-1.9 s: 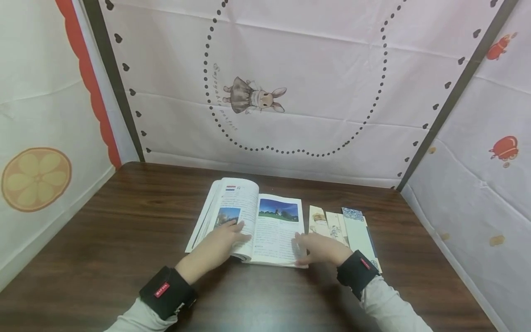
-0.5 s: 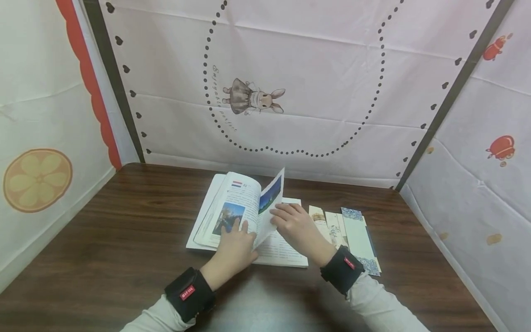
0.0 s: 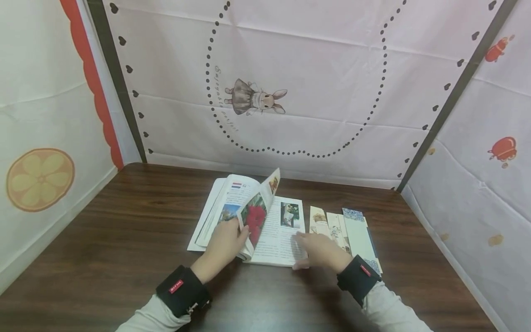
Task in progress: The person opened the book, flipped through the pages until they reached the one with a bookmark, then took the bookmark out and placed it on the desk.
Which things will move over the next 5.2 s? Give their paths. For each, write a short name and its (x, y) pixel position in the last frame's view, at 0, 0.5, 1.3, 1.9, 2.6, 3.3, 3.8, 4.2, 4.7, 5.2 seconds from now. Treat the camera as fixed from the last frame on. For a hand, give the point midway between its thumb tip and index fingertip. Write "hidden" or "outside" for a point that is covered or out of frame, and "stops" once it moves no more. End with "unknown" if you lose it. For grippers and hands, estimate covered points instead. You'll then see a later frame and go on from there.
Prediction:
yellow bookmark with patterned ends: hidden hidden hidden (268, 231) (268, 231) (268, 231) (269, 221) (285, 223) (350, 229) (365, 237)
left hand: (235, 227) (230, 218) (241, 237) (248, 242) (224, 210) (230, 236) (231, 243) (233, 240) stops
right hand: (282, 248) (285, 256) (287, 243) (269, 217) (280, 247) (271, 241) (265, 236) (285, 235) (349, 240) (363, 251)

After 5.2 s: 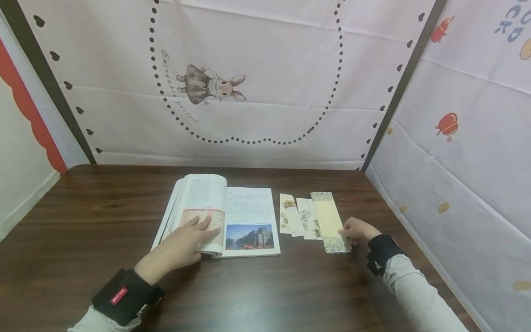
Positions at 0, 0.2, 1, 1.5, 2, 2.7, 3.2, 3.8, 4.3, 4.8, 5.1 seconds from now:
left hand: (201, 240) (202, 240) (200, 241) (200, 241) (210, 244) (210, 229) (187, 215) (204, 238) (209, 238) (220, 237) (211, 228)
right hand: (331, 234) (331, 234) (251, 236) (246, 241) (246, 226) (242, 213) (252, 242) (256, 240) (247, 233) (224, 217) (234, 213)

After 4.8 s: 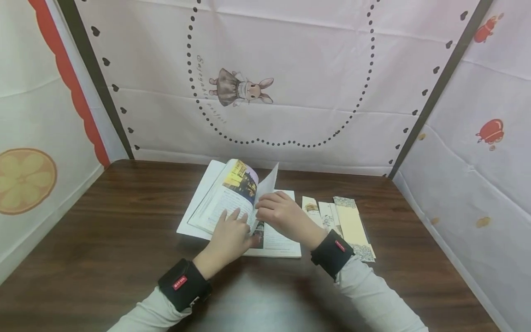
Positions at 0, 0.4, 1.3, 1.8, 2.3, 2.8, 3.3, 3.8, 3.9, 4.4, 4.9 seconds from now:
left hand: (244, 234) (236, 225) (202, 214) (227, 231) (236, 238) (238, 230) (221, 199) (210, 211) (216, 217) (227, 226) (237, 232)
right hand: (249, 215) (257, 211) (275, 241) (275, 242) (264, 225) (245, 227) (270, 240) (273, 245) (273, 244) (274, 229) (250, 211)

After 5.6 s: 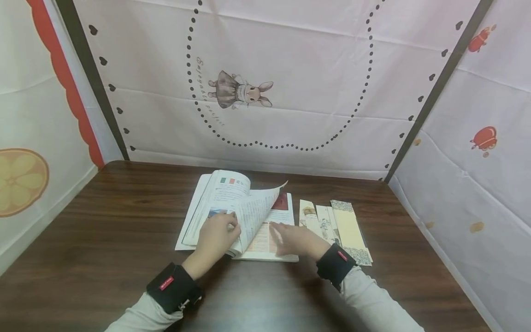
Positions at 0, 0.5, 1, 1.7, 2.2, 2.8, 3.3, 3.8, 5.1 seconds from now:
light blue bookmark with cream ends: hidden hidden hidden hidden (260, 228) (260, 228) (260, 228) (257, 224) (310, 219)
left hand: (228, 226) (231, 218) (225, 236) (226, 238) (233, 232) (208, 217) (208, 216) (208, 236) (216, 232)
right hand: (263, 235) (254, 237) (272, 247) (265, 222) (246, 210) (267, 240) (267, 241) (264, 224) (308, 218)

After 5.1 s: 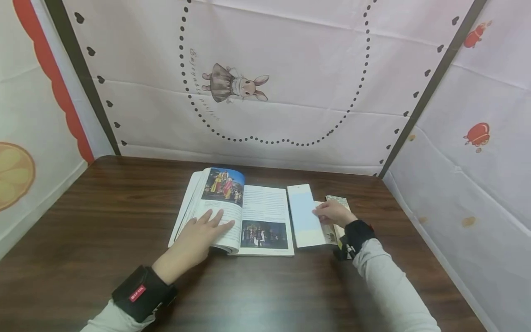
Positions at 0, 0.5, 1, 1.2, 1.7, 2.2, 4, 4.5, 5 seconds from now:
light blue bookmark with cream ends: (305, 215) (347, 225) (342, 224) (348, 226) stops
right hand: (303, 214) (344, 224) (322, 215) (285, 217) (265, 240) (262, 231) (263, 245) (267, 245) (266, 232)

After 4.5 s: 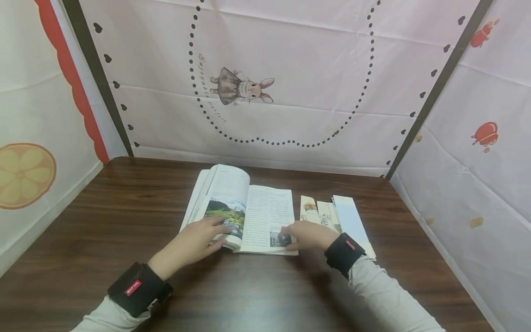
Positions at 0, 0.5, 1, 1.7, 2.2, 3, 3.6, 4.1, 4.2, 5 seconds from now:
left hand: (220, 234) (226, 233) (229, 233) (221, 220) (203, 206) (221, 224) (234, 229) (226, 217) (221, 213) (220, 228)
right hand: (272, 243) (271, 230) (267, 230) (256, 214) (271, 241) (277, 237) (246, 208) (247, 210) (257, 227) (269, 241)

